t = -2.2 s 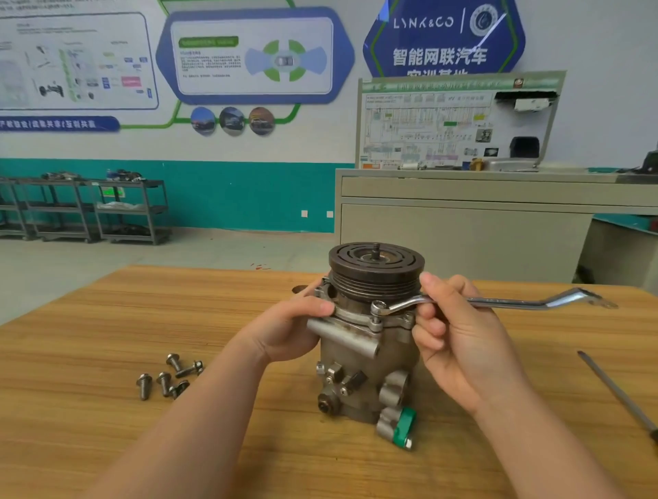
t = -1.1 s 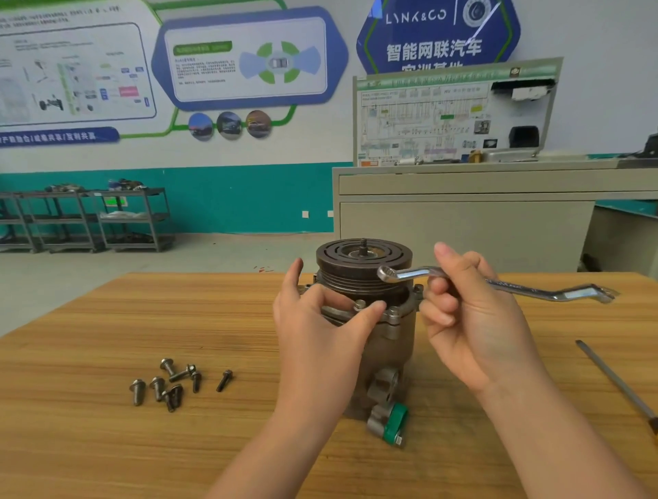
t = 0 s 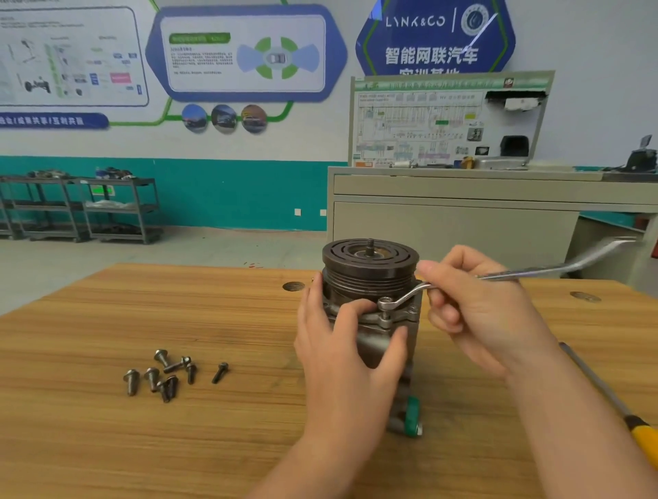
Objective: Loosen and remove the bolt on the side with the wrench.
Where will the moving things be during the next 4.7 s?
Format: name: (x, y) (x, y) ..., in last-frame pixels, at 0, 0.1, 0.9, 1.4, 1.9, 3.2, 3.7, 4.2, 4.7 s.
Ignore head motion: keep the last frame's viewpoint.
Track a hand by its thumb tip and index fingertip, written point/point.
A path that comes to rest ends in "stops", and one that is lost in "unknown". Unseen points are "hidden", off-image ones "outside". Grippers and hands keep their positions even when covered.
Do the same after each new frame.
silver offset ring wrench: (499, 276) (474, 277) (501, 281) (513, 316) (494, 340) (521, 291) (525, 297) (534, 292) (555, 294)
short steel flange bolt: (386, 311) (386, 310) (385, 310) (387, 309) (387, 307) (389, 306) (385, 307) (392, 282) hidden
left hand: (408, 335)/(386, 308) (409, 335)/(389, 308) (401, 329)/(388, 309) (402, 331)/(393, 310) (400, 326)/(403, 323) (406, 314)/(398, 308) (403, 312)/(391, 314) (410, 281)/(398, 280) (205, 376)/(194, 379)
right hand: (416, 265)/(446, 280) (427, 254)/(445, 276) (416, 269)/(451, 280) (420, 266)/(450, 313) (400, 282)/(440, 319) (453, 249)/(460, 289) (459, 261)/(481, 292) (461, 261)/(484, 293) (498, 258)/(474, 284)

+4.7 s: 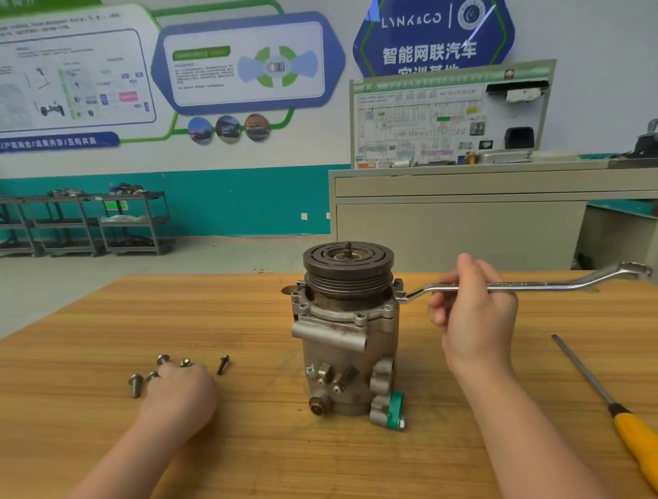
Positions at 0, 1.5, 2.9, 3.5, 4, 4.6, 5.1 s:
silver offset ring wrench: (517, 287) (493, 329) (461, 283) (451, 327) (430, 350) (452, 294) (447, 334)
metal compressor with pulley: (347, 332) (347, 333) (331, 335) stops
short steel flange bolt: (388, 307) (388, 304) (360, 310) (360, 305) (360, 311) (367, 311) (358, 311)
left hand: (203, 378)/(194, 382) (385, 330)/(287, 270) (353, 323)/(293, 255) (352, 323)/(289, 253) (357, 330)/(354, 284) (352, 331)/(356, 275) (357, 338)/(293, 266)
right hand: (466, 255)/(441, 280) (418, 271)/(425, 321) (370, 275)/(404, 286) (372, 278)/(398, 314) (353, 287)/(358, 316) (442, 269)/(421, 289) (378, 279)/(393, 316)

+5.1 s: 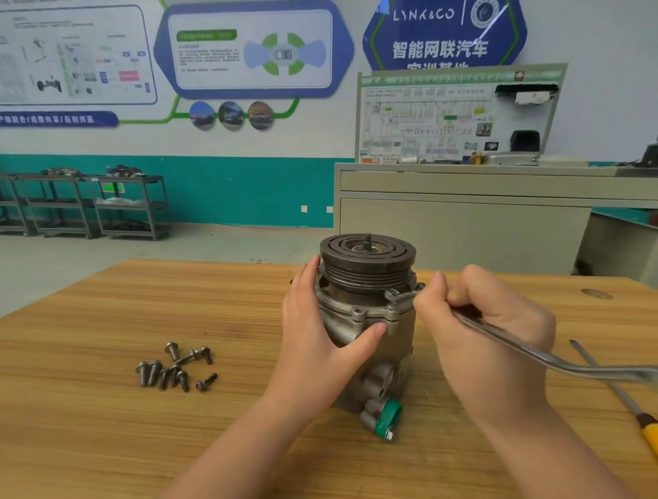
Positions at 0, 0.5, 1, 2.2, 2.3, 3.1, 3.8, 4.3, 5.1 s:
silver offset ring wrench: (499, 336) (461, 317) (548, 283) (519, 325) (498, 337) (537, 261) (379, 306) (475, 285) (391, 356)
left hand: (389, 336)/(327, 257) (384, 330)/(320, 262) (381, 334)/(321, 260) (381, 337)/(312, 261) (382, 335)/(315, 260) (381, 338)/(316, 262) stops
right hand: (422, 274)/(436, 314) (390, 274)/(417, 306) (482, 244)/(526, 286) (443, 270)/(462, 320) (418, 275)/(441, 325) (473, 229)/(497, 262) (370, 284)/(387, 314) (427, 279)/(450, 286) (375, 301)/(392, 337)

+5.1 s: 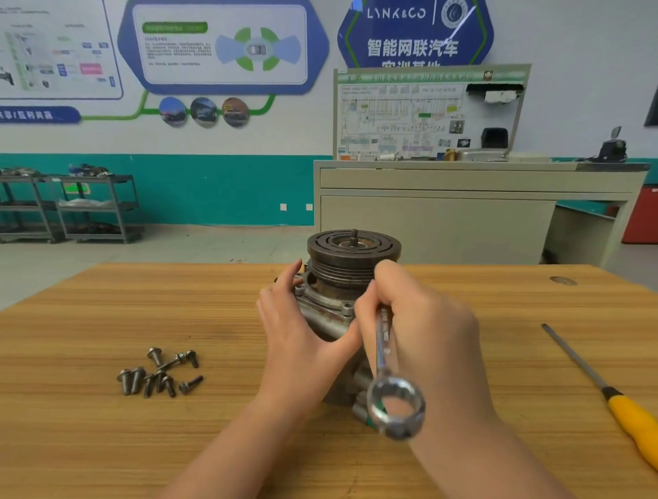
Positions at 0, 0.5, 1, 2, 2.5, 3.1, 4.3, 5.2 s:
silver offset ring wrench: (385, 348) (477, 263) (494, 289) (504, 274) (498, 332) (494, 277) (479, 295) (479, 281)
right hand: (366, 295)/(386, 328) (431, 243)/(465, 262) (412, 255)/(437, 299) (425, 247)/(442, 289) (418, 280)/(438, 314) (411, 251)/(429, 294) (399, 256)/(422, 299) (435, 251)/(448, 274)

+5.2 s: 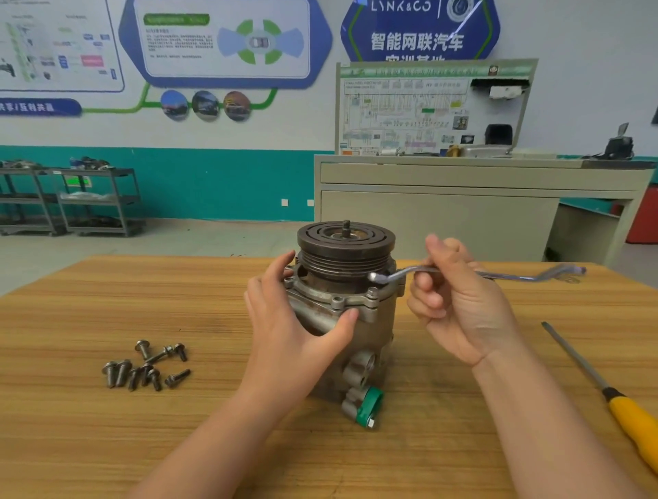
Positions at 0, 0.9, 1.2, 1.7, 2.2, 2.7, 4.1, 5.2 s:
silver offset ring wrench: (476, 275) (452, 346) (472, 307) (498, 259) (494, 286) (475, 347) (483, 274) (492, 287)
left hand: (362, 325)/(305, 253) (377, 322)/(386, 281) (378, 316)/(388, 282) (367, 316)/(291, 242) (365, 315)/(305, 254) (367, 315)/(310, 253) (362, 322)/(303, 255) (361, 323)/(292, 249)
right hand: (430, 242)/(443, 267) (364, 270)/(387, 317) unknown

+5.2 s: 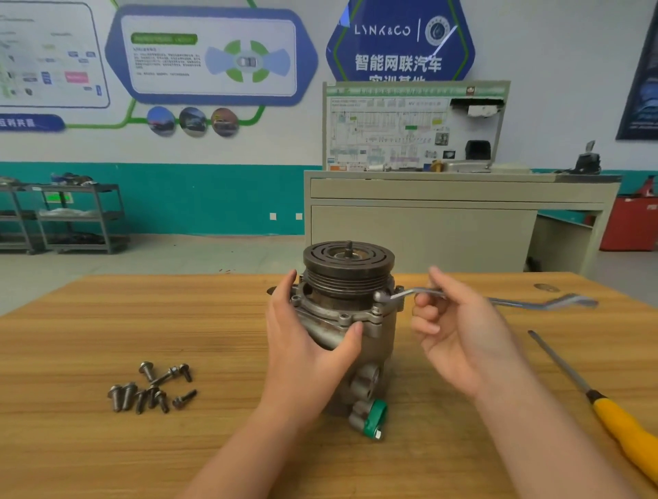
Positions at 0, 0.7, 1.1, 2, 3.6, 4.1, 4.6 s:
silver offset ring wrench: (485, 300) (436, 386) (513, 281) (514, 281) (443, 339) (270, 308) (453, 323)
short steel flange bolt: (378, 306) (376, 307) (377, 308) (377, 308) hidden hidden (346, 312)
right hand: (428, 267)/(434, 283) (385, 293)/(400, 336) (439, 247)/(465, 273) (450, 240)/(464, 268) (384, 272)/(400, 319) (301, 268)/(297, 258) (374, 281)/(389, 312)

